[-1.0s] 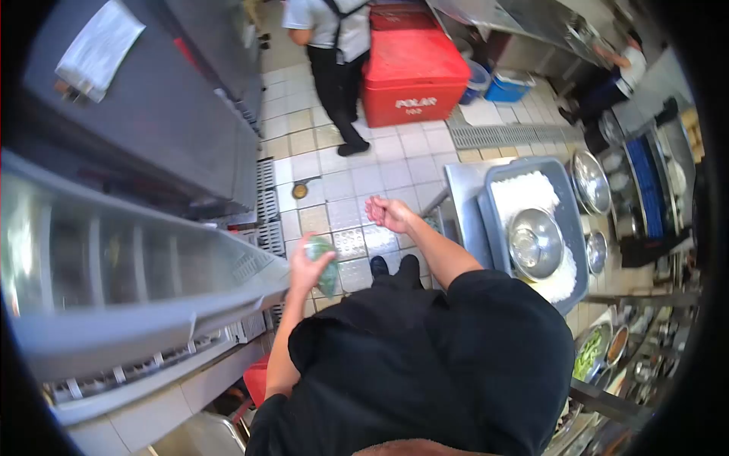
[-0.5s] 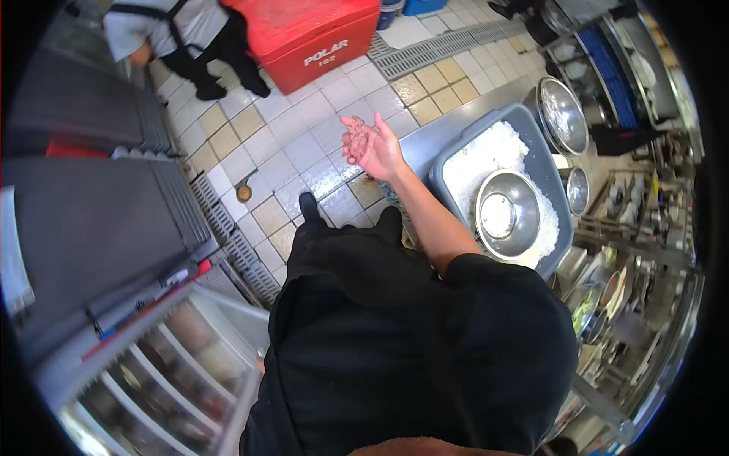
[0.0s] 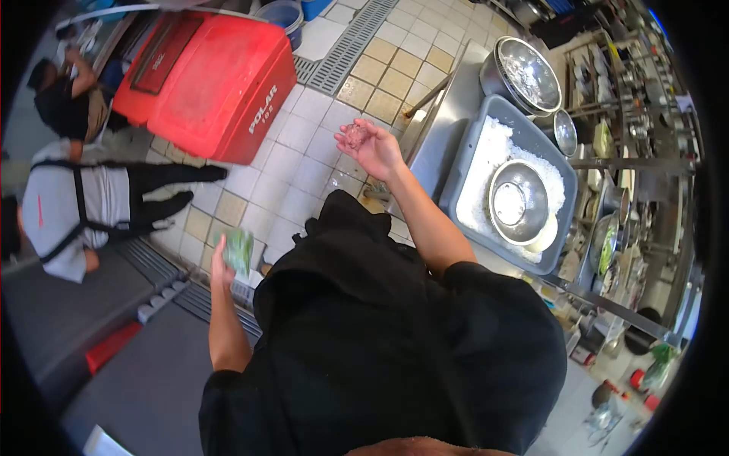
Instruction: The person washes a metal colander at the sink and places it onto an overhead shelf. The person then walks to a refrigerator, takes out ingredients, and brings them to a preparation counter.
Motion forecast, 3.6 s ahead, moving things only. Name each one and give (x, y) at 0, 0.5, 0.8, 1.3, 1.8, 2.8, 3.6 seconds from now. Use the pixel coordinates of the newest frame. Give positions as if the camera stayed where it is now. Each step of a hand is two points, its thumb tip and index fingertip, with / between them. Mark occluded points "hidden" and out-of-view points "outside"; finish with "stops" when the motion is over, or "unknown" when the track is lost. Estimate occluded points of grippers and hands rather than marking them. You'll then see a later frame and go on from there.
plastic bag of green vegetables: (238, 252) (324, 39) (334, 5) outside outside (550, 22) (601, 81)
handful of raw meat pieces: (355, 136) (373, 40) (419, 22) outside (578, 8) (577, 99) (636, 121)
left hand: (225, 237)/(239, 236) (317, 17)/(335, 25) outside outside outside (555, 24)/(552, 24) (604, 78)/(602, 82)
right hand: (372, 118)/(357, 125) (385, 33)/(381, 32) (426, 17)/(423, 17) outside (587, 18)/(583, 10) (581, 102)/(580, 102) (637, 119)/(637, 121)

